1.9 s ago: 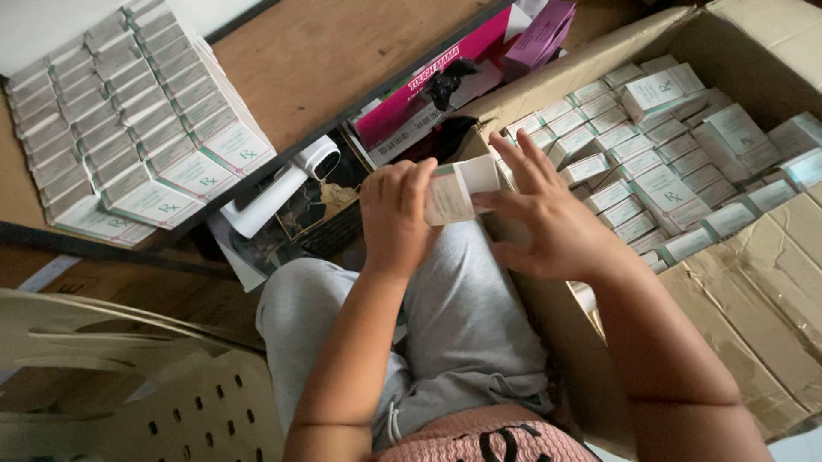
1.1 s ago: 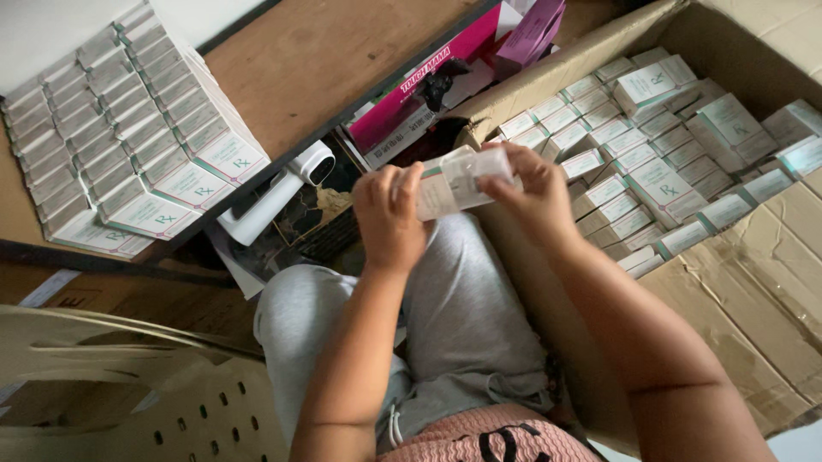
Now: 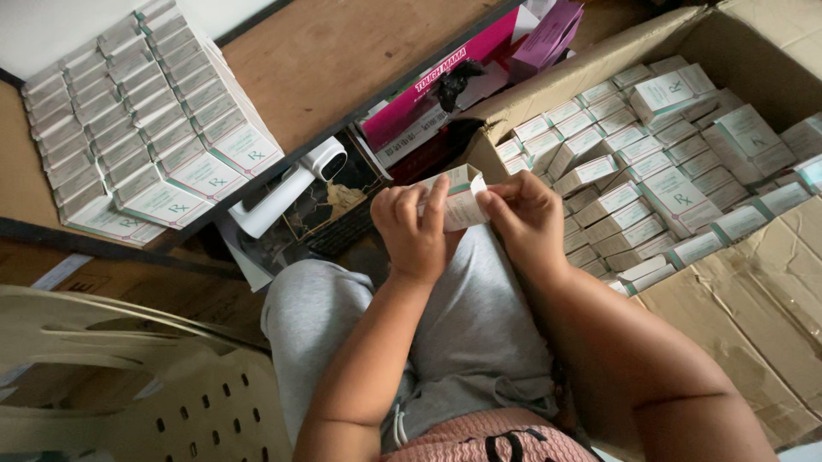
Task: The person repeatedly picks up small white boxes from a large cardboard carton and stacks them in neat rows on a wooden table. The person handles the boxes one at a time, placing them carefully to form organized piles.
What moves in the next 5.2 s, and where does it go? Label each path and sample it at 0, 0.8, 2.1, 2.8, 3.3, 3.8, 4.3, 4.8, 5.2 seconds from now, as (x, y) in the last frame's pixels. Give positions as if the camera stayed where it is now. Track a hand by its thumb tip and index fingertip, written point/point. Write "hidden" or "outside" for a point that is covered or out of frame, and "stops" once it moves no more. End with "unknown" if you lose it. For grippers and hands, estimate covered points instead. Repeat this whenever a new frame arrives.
small white Rx medicine box: (451, 199) (327, 168) (218, 114) (273, 93) (277, 114) stops
small white Rx medicine box: hidden hidden hidden hidden hidden (515, 157) (494, 191) (470, 197) (469, 202)
left hand: (456, 201)/(444, 176) (381, 181)/(319, 163) (315, 170)/(243, 153) (336, 181)/(286, 158) (464, 211)/(461, 178) (518, 228)/(489, 158) (488, 239)/(450, 172) (454, 212)/(452, 165) (448, 216)/(457, 170)
right hand: (483, 196)/(489, 198) (371, 164)/(368, 156) (273, 148)/(260, 92) (323, 128)/(308, 79) (518, 154)/(508, 132) (534, 165)/(552, 119) (500, 203)/(514, 173) (505, 213)/(504, 183) (503, 217)/(499, 186)

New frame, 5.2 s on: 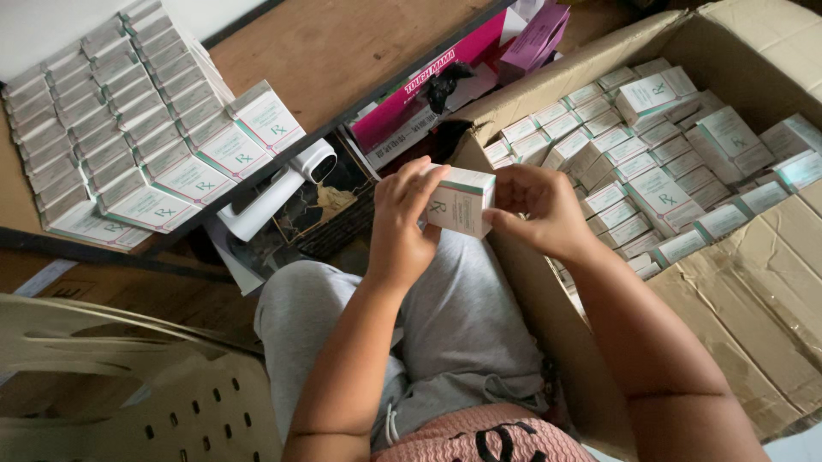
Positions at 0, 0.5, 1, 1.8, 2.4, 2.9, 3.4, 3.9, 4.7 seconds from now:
small white Rx medicine box: (456, 200) (449, 197) (447, 188) (438, 187) (419, 188) (317, 26) (251, 71) (246, 82) (246, 82)
left hand: (436, 214)/(444, 168) (448, 217)/(432, 167) (415, 210)/(427, 167) (447, 207)/(416, 167) (436, 200)/(400, 172) (346, 184)/(248, 175) (338, 180)/(249, 170) (365, 181)/(311, 162) (455, 212)/(444, 195)
right hand: (490, 215)/(485, 185) (499, 196)/(497, 174) (469, 208)/(465, 201) (482, 194)/(479, 176) (448, 207)/(448, 182) (354, 33)/outside (257, 92)/(250, 76) (333, 122)/(310, 86) (575, 163)/(576, 143)

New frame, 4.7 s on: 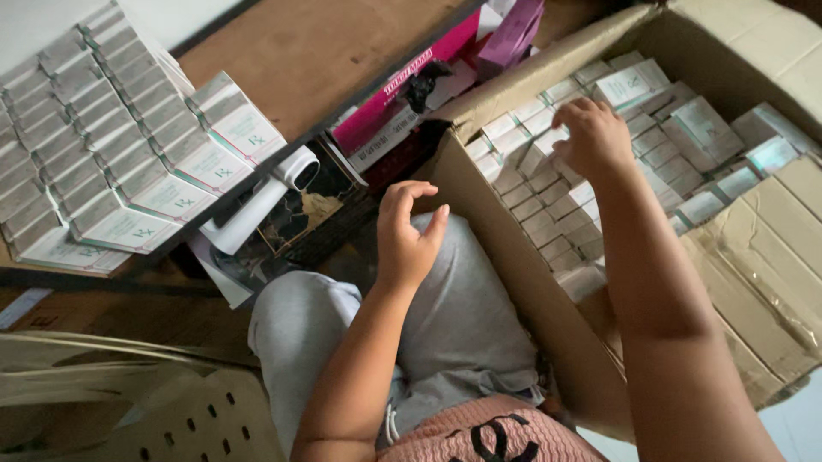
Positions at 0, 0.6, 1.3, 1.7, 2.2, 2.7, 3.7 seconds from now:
small white Rx medicine box: hidden hidden (570, 150) (474, 198) (444, 182) (448, 196) (441, 186)
left hand: (443, 209)/(430, 193) (447, 212)/(437, 199) (478, 227)/(446, 185) (481, 228)/(464, 180) (459, 214)/(407, 157) (438, 219)/(423, 164) (452, 209)/(417, 165)
right hand: (561, 150)/(560, 130) (549, 164)/(558, 124) (558, 142)/(574, 130) (488, 192)/(484, 165) (448, 174)/(466, 139) (472, 191)/(459, 161) (486, 179)/(474, 164)

